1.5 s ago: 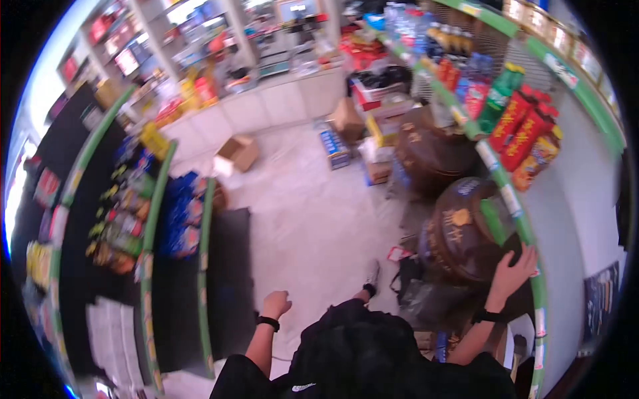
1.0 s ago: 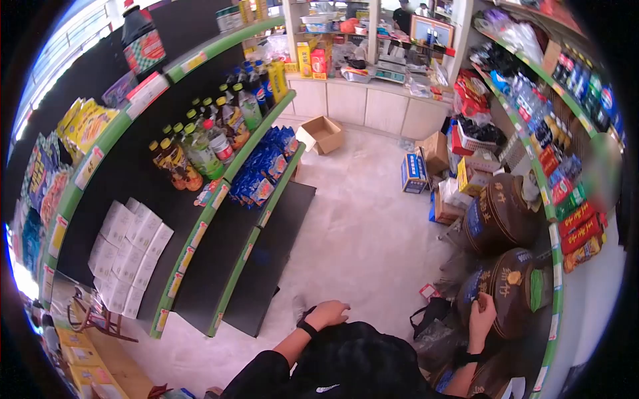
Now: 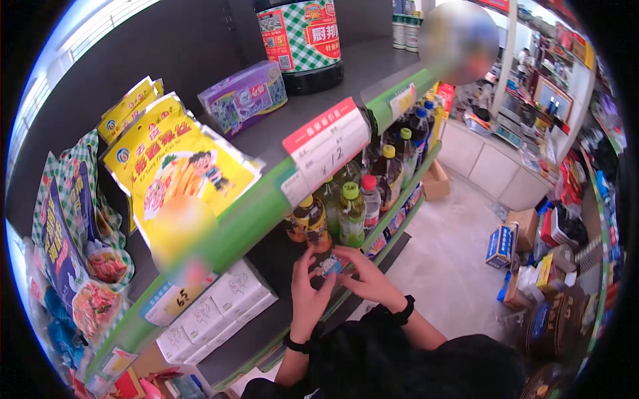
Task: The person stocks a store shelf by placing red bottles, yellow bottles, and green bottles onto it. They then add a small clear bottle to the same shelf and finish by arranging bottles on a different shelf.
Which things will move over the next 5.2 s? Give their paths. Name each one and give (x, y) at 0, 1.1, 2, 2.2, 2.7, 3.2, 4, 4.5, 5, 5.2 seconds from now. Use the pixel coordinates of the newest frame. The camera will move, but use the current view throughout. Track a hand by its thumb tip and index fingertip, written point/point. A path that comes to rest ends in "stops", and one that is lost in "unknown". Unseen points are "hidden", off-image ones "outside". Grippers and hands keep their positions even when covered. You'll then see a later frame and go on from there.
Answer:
yellow-capped iced tea bottle: (313, 221) (305, 304) (419, 398) outside outside hidden hidden hidden hidden hidden
left hand: (332, 274)/(311, 247) (321, 320)/(286, 291) outside/(431, 391) outside unknown
right hand: (339, 278)/(335, 251) (316, 319)/(317, 288) outside/(441, 388) outside outside unknown

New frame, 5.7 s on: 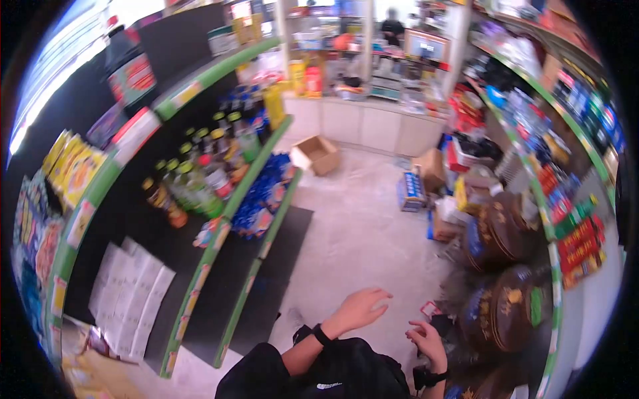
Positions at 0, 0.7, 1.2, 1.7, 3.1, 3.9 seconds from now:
yellow-capped iced tea bottle: (166, 203) (160, 201) (169, 216) (303, 299) (585, 311) (581, 300)
left hand: (387, 307)/(389, 297) (162, 195)/(140, 187) (172, 215)/(152, 202) (316, 312)/(311, 280) (571, 303)/(577, 296) (567, 306)/(575, 300)
right hand: (408, 333)/(410, 324) (178, 229)/(175, 214) (192, 242)/(190, 215) (315, 316)/(310, 292) (582, 302)/(586, 302) (586, 295)/(589, 287)

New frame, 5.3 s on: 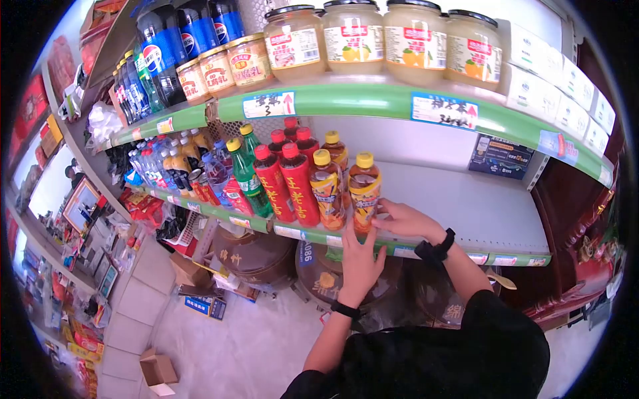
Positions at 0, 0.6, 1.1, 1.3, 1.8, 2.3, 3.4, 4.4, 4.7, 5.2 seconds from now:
green tea bottle: hidden hidden hidden hidden hidden hidden hidden outside outside (410, 278)
left hand: (383, 247)/(373, 223) (371, 354)/(360, 343) (434, 385)/(433, 366) outside/(401, 388) outside unknown
right hand: (373, 221)/(373, 206) (381, 306)/(375, 296) (386, 375)/(378, 368) outside outside unknown

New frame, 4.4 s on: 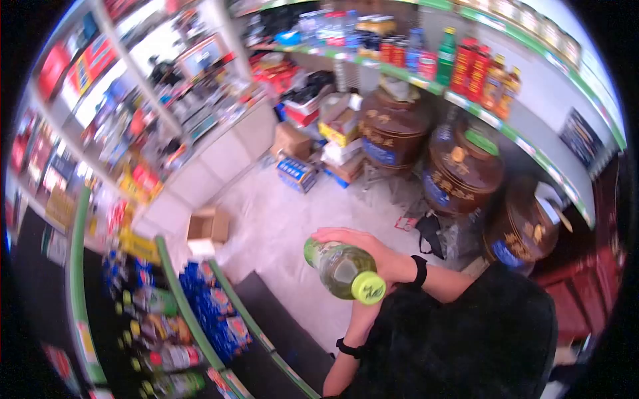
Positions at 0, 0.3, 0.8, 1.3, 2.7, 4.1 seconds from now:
green tea bottle: (342, 269) (427, 203) (537, 131) (534, 108) (521, 111) (521, 111)
left hand: (388, 281)/(390, 274) (453, 236)/(454, 233) (523, 174)/(519, 171) (529, 157)/(523, 148) (524, 158)/(515, 151) (448, 175)/(441, 164)
right hand: (337, 279)/(319, 240) (426, 200)/(429, 165) (525, 125)/(536, 114) (524, 111)/(530, 111) (525, 94)/(525, 91) (413, 116)/(411, 116)

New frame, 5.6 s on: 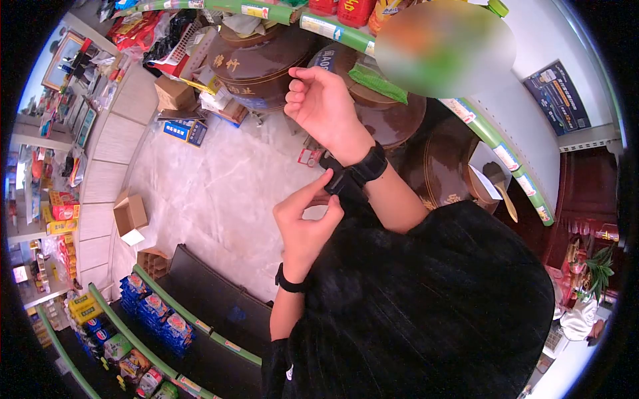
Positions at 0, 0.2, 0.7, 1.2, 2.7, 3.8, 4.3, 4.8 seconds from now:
left hand: (333, 199)/(327, 171) (329, 205)/(323, 177) (328, 214)/(325, 186) (385, 190)/(390, 168) (125, 297)/(133, 304) (141, 324)/(148, 316) (150, 332)/(159, 317) (301, 235)/(282, 224)
right hand: (300, 71)/(293, 73) (292, 76)/(284, 79) (295, 88)/(287, 89) (376, 82)/(370, 81) (234, 320)/(226, 309) (253, 325)/(248, 312) (227, 292)/(226, 293) (219, 117)/(204, 127)

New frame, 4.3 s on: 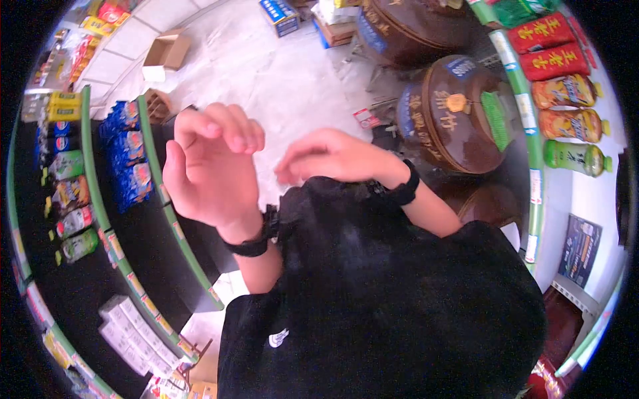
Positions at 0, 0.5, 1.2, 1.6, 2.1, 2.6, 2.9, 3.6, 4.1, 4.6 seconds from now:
left hand: (158, 151)/(205, 135) (426, 175)/(418, 152) (471, 198)/(470, 179) (516, 212)/(527, 198) (532, 219)/(548, 206) (536, 239)/(546, 213) (526, 234)/(535, 217) (471, 209)/(478, 182) (233, 212)/(228, 197) (158, 242)/(154, 237)
right hand: (291, 172)/(278, 173) (473, 36)/(467, 29) (515, 114)/(508, 108) (590, 201)/(591, 198) (582, 181)/(581, 179) (580, 173)/(579, 172) (572, 177)/(572, 177) (525, 89)/(527, 87) (169, 80)/(162, 86) (115, 167)/(112, 171)

